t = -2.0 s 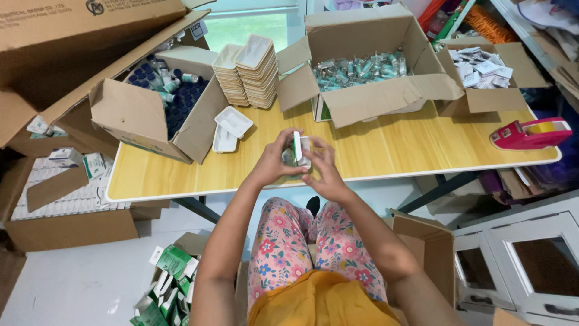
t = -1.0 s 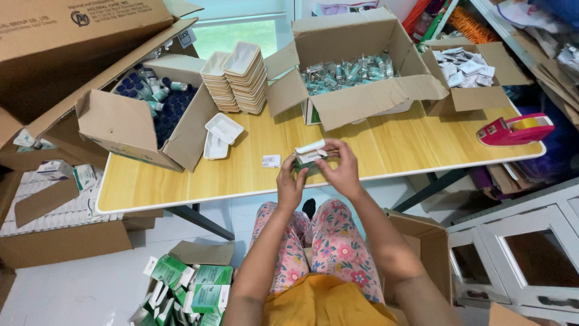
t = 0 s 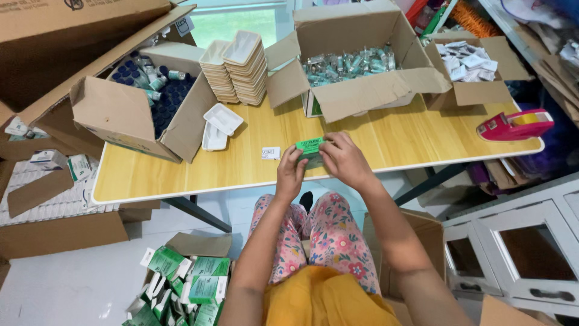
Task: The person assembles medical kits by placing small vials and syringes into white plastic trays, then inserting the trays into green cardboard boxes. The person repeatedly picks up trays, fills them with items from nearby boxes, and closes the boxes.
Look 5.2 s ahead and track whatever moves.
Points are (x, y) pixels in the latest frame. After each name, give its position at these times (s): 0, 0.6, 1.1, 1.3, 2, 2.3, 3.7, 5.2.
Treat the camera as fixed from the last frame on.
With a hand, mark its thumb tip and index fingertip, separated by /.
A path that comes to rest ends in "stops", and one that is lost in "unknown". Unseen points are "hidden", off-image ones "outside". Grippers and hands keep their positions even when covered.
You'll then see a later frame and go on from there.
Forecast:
green medicine carton: (310, 151) (430, 126) (434, 121) stops
white plastic tray: (223, 119) (223, 119) (223, 119) (223, 119) (259, 134) (279, 151) (250, 144) (251, 144)
left hand: (306, 160)/(300, 150) (299, 155)/(292, 141) (265, 161)/(258, 147) (231, 148)/(221, 136) (272, 153)/(268, 152) (235, 146)/(240, 138) (228, 142)/(250, 131) (234, 143)/(243, 132)
right hand: (322, 155)/(322, 149) (437, 132)/(448, 120) (369, 155)/(384, 145) (294, 167)/(293, 157) (283, 143)/(282, 134) (281, 134)/(278, 125) (331, 53)/(333, 47) (276, 139)/(276, 133)

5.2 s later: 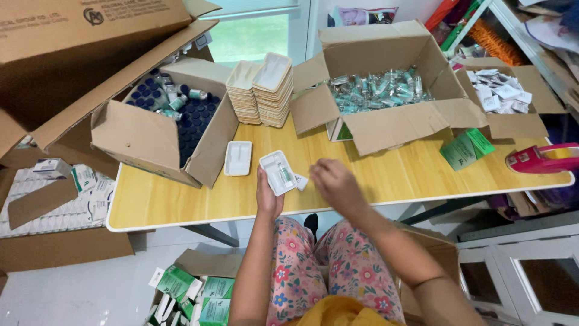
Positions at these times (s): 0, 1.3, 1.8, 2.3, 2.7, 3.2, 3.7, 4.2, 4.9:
white plastic tray: (278, 172) (280, 164) (285, 166) (285, 161) (286, 172) (284, 173) (283, 171) (278, 172) (275, 171)
clear glass ampoule: (284, 174) (286, 164) (292, 166) (290, 161) (292, 172) (293, 181) (290, 173) (286, 173) (282, 172)
blue-capped vial: hidden hidden hidden (147, 142) (217, 142) (279, 179) (281, 177) (274, 176) (272, 175)
small folded white leaflet: (300, 182) (300, 182) (300, 182) (300, 182) (300, 182) (300, 182) (300, 182) (300, 182) (312, 164)
cardboard flap of the vial box: (137, 134) (118, 156) (136, 172) (130, 182) stops
left hand: (259, 171)/(267, 158) (291, 175)/(277, 158) (294, 173)/(279, 157) (285, 166)/(282, 154) (268, 167)/(278, 158) (259, 169)/(280, 157) (284, 181)/(277, 160) (284, 184)/(273, 160) (284, 180)/(271, 159)
right hand: (313, 175)/(313, 169) (154, 162)/(141, 142) (171, 184)/(158, 178) (146, 148)/(141, 134) (223, 140)/(216, 127) (286, 176)/(273, 172) (287, 160)/(283, 157) (326, 178)/(322, 173) (316, 168)/(320, 159)

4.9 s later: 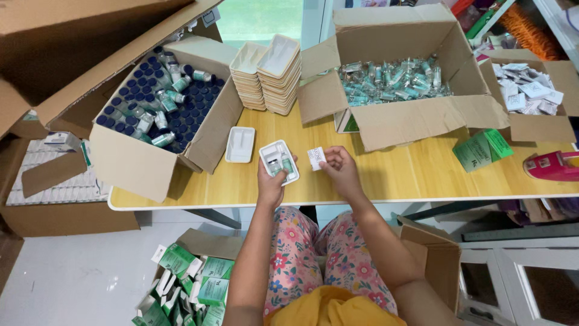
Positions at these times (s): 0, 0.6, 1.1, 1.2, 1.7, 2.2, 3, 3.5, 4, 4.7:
green medicine carton: hidden hidden hidden hidden (196, 286) (199, 287) (279, 163) (280, 157) (272, 152) (285, 155)
white plastic tray: (279, 163) (286, 164) (257, 173) (233, 187) (161, 265) (189, 257) (306, 157) stops
blue-capped vial: (275, 167) (285, 169) (265, 171) (246, 183) (186, 259) (215, 253) hidden hidden hidden hidden
small folded white leaflet: (317, 158) (284, 162) (269, 166) (250, 176) (190, 249) (217, 242) (312, 151) hidden hidden hidden
left hand: (287, 172)/(275, 150) (286, 166)/(283, 153) (266, 169)/(254, 156) (246, 184)/(231, 171) (185, 284)/(179, 295) (208, 281)/(199, 299) (281, 176)/(258, 150) (298, 166)/(261, 143) (261, 148)/(254, 141) (281, 166)/(265, 144)
right hand: (321, 162)/(325, 153) (290, 173)/(299, 170) (272, 173)/(274, 157) (257, 183)/(262, 168) (192, 253)/(191, 235) (218, 247)/(219, 231) (322, 150)/(324, 138) (303, 159)/(301, 148) (303, 149)/(302, 131) (305, 177)/(297, 173)

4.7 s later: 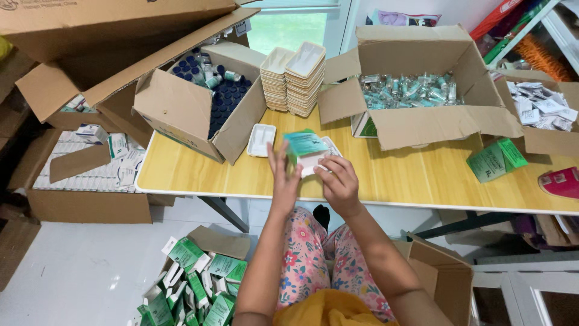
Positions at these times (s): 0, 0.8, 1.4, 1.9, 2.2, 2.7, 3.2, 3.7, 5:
green medicine carton: (306, 150) (300, 155) (300, 151) (280, 158) (299, 158) (302, 156) (295, 162) (297, 170) (309, 158)
left hand: (301, 161)/(287, 139) (304, 178)/(299, 159) (302, 176)/(301, 164) (298, 173)/(264, 148) (303, 174)/(288, 142) (298, 180)/(315, 166) (293, 184)/(309, 170) (293, 189)/(312, 177) (311, 179)/(314, 149)
right hand: (322, 173)/(316, 167) (315, 177)/(311, 169) (316, 174)/(315, 168) (332, 161)/(335, 153) (326, 162)/(338, 143) (344, 152)/(342, 147) (334, 157)/(345, 159) (329, 147)/(346, 141) (324, 155)/(322, 148)

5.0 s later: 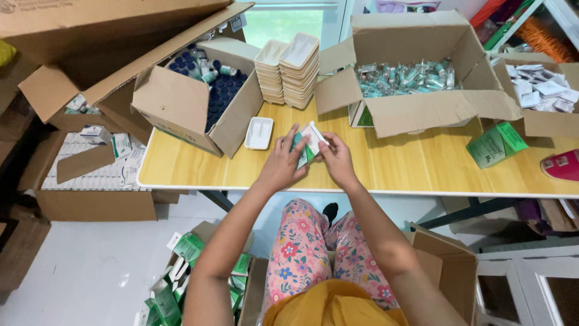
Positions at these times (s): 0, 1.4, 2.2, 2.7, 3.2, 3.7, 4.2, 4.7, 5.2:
green medicine carton: (306, 147) (309, 155) (489, 145) stops
white plastic tray: (259, 133) (259, 133) (259, 133) (259, 133) (259, 133) (265, 132) (269, 136) (268, 136) (296, 125)
left hand: (307, 167)/(308, 136) (325, 169)/(292, 138) (442, 181)/(438, 154) (472, 192)/(479, 163) (293, 154)/(288, 141) (269, 152)/(240, 130) (275, 149)/(242, 128) (275, 147)/(250, 128) (278, 151)/(243, 133)
right hand: (320, 143)/(317, 136) (313, 165)/(314, 150) (490, 155)/(514, 138) (490, 160)/(524, 146) (323, 169)/(324, 163) (266, 150)/(263, 146) (270, 148)/(273, 148) (278, 137)/(279, 138) (312, 133)/(310, 134)

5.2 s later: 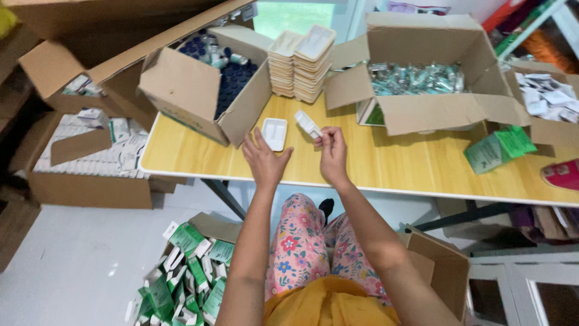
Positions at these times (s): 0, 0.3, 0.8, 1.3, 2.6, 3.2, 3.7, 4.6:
white plastic tray: (308, 125) (307, 141) (316, 140) (316, 142) (323, 143) (325, 140) (323, 139) (303, 150)
left hand: (288, 150)/(255, 130) (284, 140)/(289, 128) (298, 133)/(314, 127) (295, 133)/(312, 125) (306, 134)/(317, 128) (312, 146)/(309, 130) (321, 148)/(306, 130) (292, 137)/(299, 127)
right hand: (324, 134)/(322, 135) (323, 155)/(324, 154) (393, 53)/(394, 44) (382, 76)/(383, 70) (329, 126)/(327, 122) (337, 143)/(340, 138) (336, 144)/(348, 131) (223, 76)/(217, 72)

